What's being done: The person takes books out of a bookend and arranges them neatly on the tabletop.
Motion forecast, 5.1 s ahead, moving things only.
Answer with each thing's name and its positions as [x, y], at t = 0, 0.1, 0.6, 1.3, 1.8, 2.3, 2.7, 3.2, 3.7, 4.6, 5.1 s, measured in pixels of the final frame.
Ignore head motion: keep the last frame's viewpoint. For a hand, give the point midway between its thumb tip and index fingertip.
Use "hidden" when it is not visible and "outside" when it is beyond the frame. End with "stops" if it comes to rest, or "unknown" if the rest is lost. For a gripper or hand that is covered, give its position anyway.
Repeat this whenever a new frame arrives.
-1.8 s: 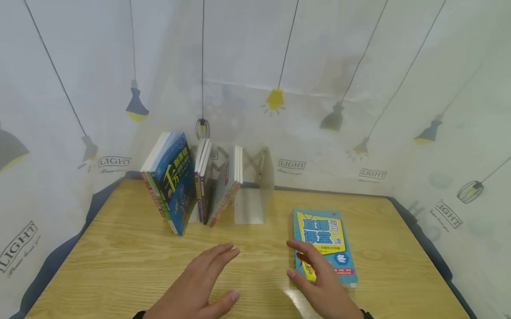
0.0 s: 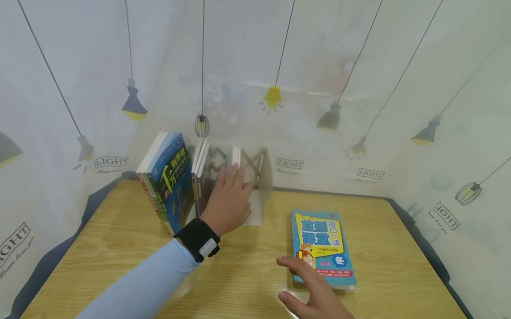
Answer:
pink Journey to the West book: [238, 159] [238, 159] [238, 168] [231, 184] [225, 206] [234, 250] [249, 288] [252, 296] [253, 293] [315, 250] [324, 250]
left hand: [252, 190] [250, 192] [244, 200] [230, 208] [219, 221] [222, 247] [228, 276] [228, 281] [224, 261] [223, 253] [224, 258]
right hand: [276, 269] [276, 270] [276, 271] [272, 273] [272, 274] [275, 269] [273, 272] [269, 289] [275, 283] [334, 235] [339, 234]

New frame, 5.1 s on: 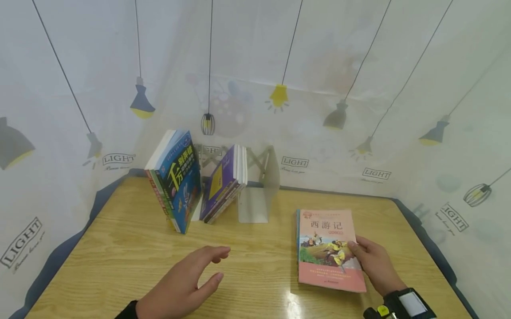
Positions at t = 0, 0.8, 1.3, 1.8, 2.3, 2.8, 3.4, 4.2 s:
left hand: [230, 256] [235, 258] [237, 257] [238, 261] [238, 254] [240, 243] [250, 205] [248, 193]
right hand: [344, 233] [345, 235] [305, 249] [276, 266] [276, 263] [279, 259] [281, 260] [280, 263]

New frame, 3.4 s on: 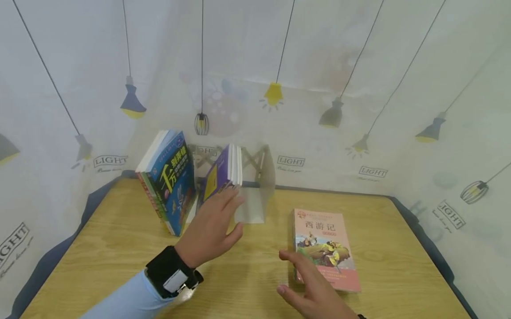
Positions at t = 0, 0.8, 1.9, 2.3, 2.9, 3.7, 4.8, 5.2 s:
cream Caigentan comic book with blue title band: [240, 167] [240, 167] [208, 182] [210, 182] [209, 186] [212, 197] [232, 266] [249, 290]
white Caigentan comic book with magenta title band: [236, 166] [236, 166] [202, 156] [205, 155] [201, 151] [225, 198] stops
dark red illustrated book: [233, 165] [233, 165] [199, 154] [202, 153] [198, 149] [220, 195] stops
purple book with yellow panel: [216, 175] [216, 175] [196, 155] [199, 153] [194, 150] [211, 184] stops
left hand: [245, 206] [243, 194] [202, 172] [206, 173] [206, 164] [206, 185] [211, 240] [217, 267]
right hand: [277, 262] [276, 265] [275, 268] [277, 270] [275, 269] [273, 271] [273, 268] [271, 275]

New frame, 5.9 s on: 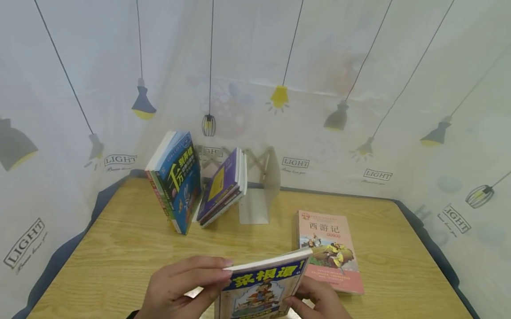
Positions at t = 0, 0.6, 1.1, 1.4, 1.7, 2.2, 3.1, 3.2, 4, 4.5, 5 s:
cream Caigentan comic book with blue title band: [260, 291] [266, 280] [309, 242] [322, 246] [327, 248] stops
white Caigentan comic book with magenta title band: [232, 197] [232, 197] [232, 197] [232, 197] [232, 197] [232, 197] [232, 197] [232, 197] [232, 197] [232, 197] [246, 166]
left hand: [230, 275] [228, 252] [228, 248] [228, 248] [229, 249] [231, 249] [232, 250] [233, 252] [235, 219] [248, 191] [245, 191]
right hand: [281, 283] [295, 276] [332, 244] [344, 240] [349, 242] [351, 245] [310, 246] [295, 256] [279, 270] stops

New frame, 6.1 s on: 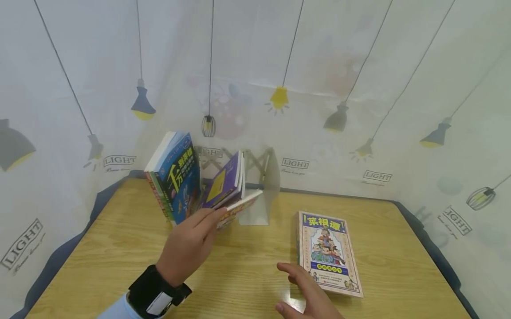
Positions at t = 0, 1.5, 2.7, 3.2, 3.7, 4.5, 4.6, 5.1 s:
white Caigentan comic book with magenta title band: [236, 209] [261, 293] [327, 247] [329, 251] stops
left hand: [226, 215] [233, 272] [231, 260] [231, 262] [232, 262] [232, 258] [232, 258] [236, 261]
right hand: [276, 276] [282, 286] [347, 242] [348, 244] [348, 246] [306, 255] [301, 256] [281, 269]

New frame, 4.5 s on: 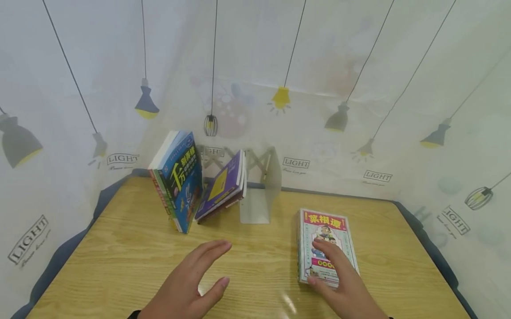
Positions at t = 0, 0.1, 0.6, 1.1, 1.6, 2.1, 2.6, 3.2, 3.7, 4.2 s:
dark red illustrated book: [231, 198] [231, 198] [231, 198] [231, 198] [231, 198] [231, 198] [244, 180] [240, 187] [238, 224] [253, 264]
left hand: [234, 255] [234, 254] [238, 258] [237, 254] [242, 230] [250, 208] [244, 205] [238, 205] [225, 220] [226, 257]
right hand: [307, 252] [302, 253] [282, 266] [282, 265] [284, 266] [286, 265] [283, 266] [283, 268] [283, 266] [283, 263]

